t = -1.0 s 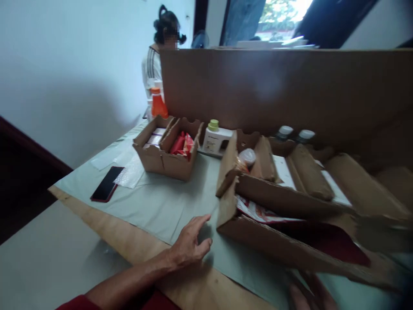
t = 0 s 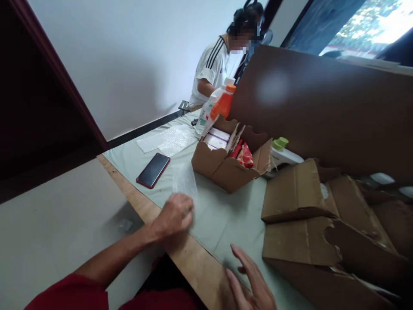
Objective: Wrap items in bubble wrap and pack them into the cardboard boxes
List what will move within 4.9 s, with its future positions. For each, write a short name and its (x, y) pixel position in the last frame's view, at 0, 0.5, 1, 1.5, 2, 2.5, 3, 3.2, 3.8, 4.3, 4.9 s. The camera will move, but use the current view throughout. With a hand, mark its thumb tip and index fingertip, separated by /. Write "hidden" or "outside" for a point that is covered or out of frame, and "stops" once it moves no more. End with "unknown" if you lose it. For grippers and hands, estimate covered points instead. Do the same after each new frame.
cardboard box with white and maroon pouch: (336, 263) (336, 263) (336, 263) (336, 263) (336, 263) (336, 263) (336, 263) (336, 263) (336, 263) (336, 263) (322, 274)
bubble wrap sheet: (185, 183) (227, 254) (223, 253) (223, 252) (218, 251) (210, 270) outside outside (339, 309) (283, 186) (283, 186)
left hand: (188, 211)/(192, 212) (208, 273)/(218, 259) (212, 268)/(214, 248) (216, 254)/(219, 241) (213, 250)/(216, 239) (230, 275)/(213, 238) (271, 294)/(270, 269) (275, 289)/(281, 280) (268, 282)/(275, 278) (291, 288)/(280, 238) (254, 283)/(235, 241)
right hand: (227, 268)/(228, 244) (238, 294)/(231, 281) (230, 305)/(227, 289) (242, 287)/(237, 272) (236, 277)/(233, 261) (240, 304)/(238, 284) outside outside outside outside outside

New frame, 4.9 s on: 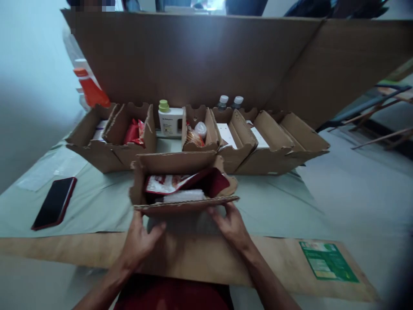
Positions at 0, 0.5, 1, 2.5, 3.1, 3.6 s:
cardboard box with white and maroon pouch: (183, 185) (143, 191) (144, 179) (162, 132) stops
cardboard box with red snack packets: (132, 136) (132, 136) (132, 136) (127, 148) (159, 208) (202, 176)
left hand: (161, 224)/(149, 204) (137, 263)/(121, 235) (153, 257)/(142, 226) (106, 224)/(112, 217) (120, 235)/(107, 209) (161, 214)/(152, 191)
right hand: (209, 212)/(208, 203) (175, 184)/(182, 167) (174, 179)/(175, 163) (127, 169)/(125, 170) (194, 251)/(203, 214) (220, 199)/(224, 192)

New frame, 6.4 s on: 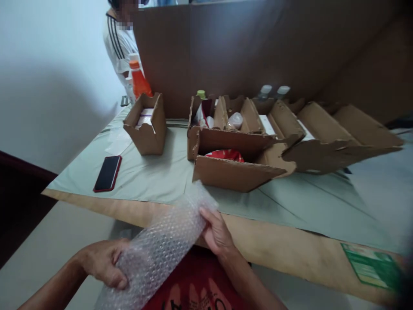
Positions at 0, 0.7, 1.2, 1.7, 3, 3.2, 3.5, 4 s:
cardboard box with red snack packets: (240, 164) (240, 164) (230, 156) stops
bubble wrap sheet: (158, 250) (239, 213) (239, 213) (240, 220) (174, 192) (173, 192) (172, 193) (170, 191)
left hand: (122, 293)/(134, 281) (199, 179)/(193, 161) (199, 177)/(194, 166) (193, 215)/(194, 216) (171, 218)/(171, 203) (171, 216)/(169, 199) (171, 230)/(174, 213) (168, 220)/(169, 207)
right hand: (201, 209)/(198, 204) (277, 195)/(287, 181) (252, 181)/(251, 179) (281, 215)/(281, 216) (198, 228)/(197, 214) (190, 228)/(180, 219) (185, 223)/(179, 224) (184, 217)/(177, 215)

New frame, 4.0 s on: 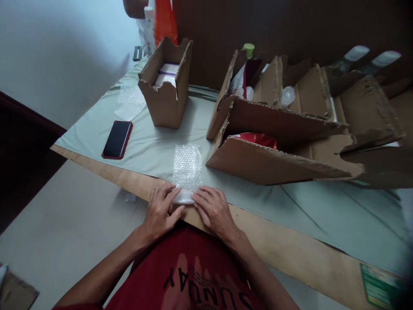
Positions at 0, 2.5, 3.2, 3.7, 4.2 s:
bubble wrap sheet: (187, 175) (306, 146) (314, 164) (285, 164) (211, 66)
left hand: (179, 203)/(182, 190) (242, 138)/(273, 115) (306, 169)/(303, 157) (290, 156)/(287, 158) (232, 130)/(229, 105)
right hand: (196, 203)/(189, 199) (304, 148)/(329, 158) outside outside (333, 200)/(338, 181)

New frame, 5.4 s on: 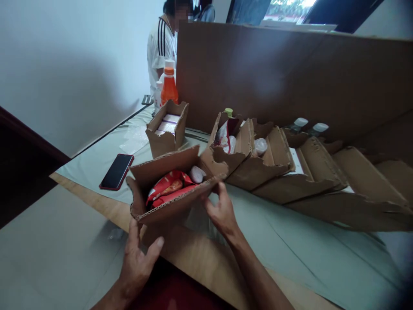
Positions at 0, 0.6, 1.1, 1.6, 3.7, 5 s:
cardboard box with red snack packets: (176, 188) (179, 169) (199, 135) stops
cardboard box with white and purple packs: (168, 127) (168, 127) (168, 127) (161, 140) (249, 194) (249, 194)
bubble wrap sheet: hidden hidden hidden hidden (139, 160) (226, 247)
left hand: (158, 234)/(142, 209) (180, 243)/(165, 210) (192, 175)/(189, 154) (154, 158)/(156, 161) (130, 159)/(131, 159) (197, 236)/(205, 230)
right hand: (203, 195)/(208, 181) (199, 178)/(202, 161) (204, 194)/(202, 185) (204, 194)/(199, 189) unknown

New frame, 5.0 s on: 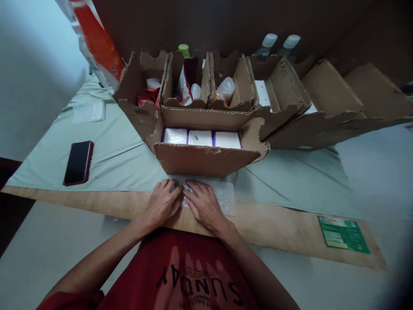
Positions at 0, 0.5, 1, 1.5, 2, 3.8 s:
left hand: (178, 197)/(185, 189) (169, 185)/(171, 177) (160, 196)/(166, 199) (175, 201)/(185, 195) (166, 191)/(166, 185) unknown
right hand: (191, 198)/(184, 191) (233, 192)/(232, 185) (249, 214)/(239, 203) (198, 209)/(191, 201) (228, 196)/(230, 191) unknown

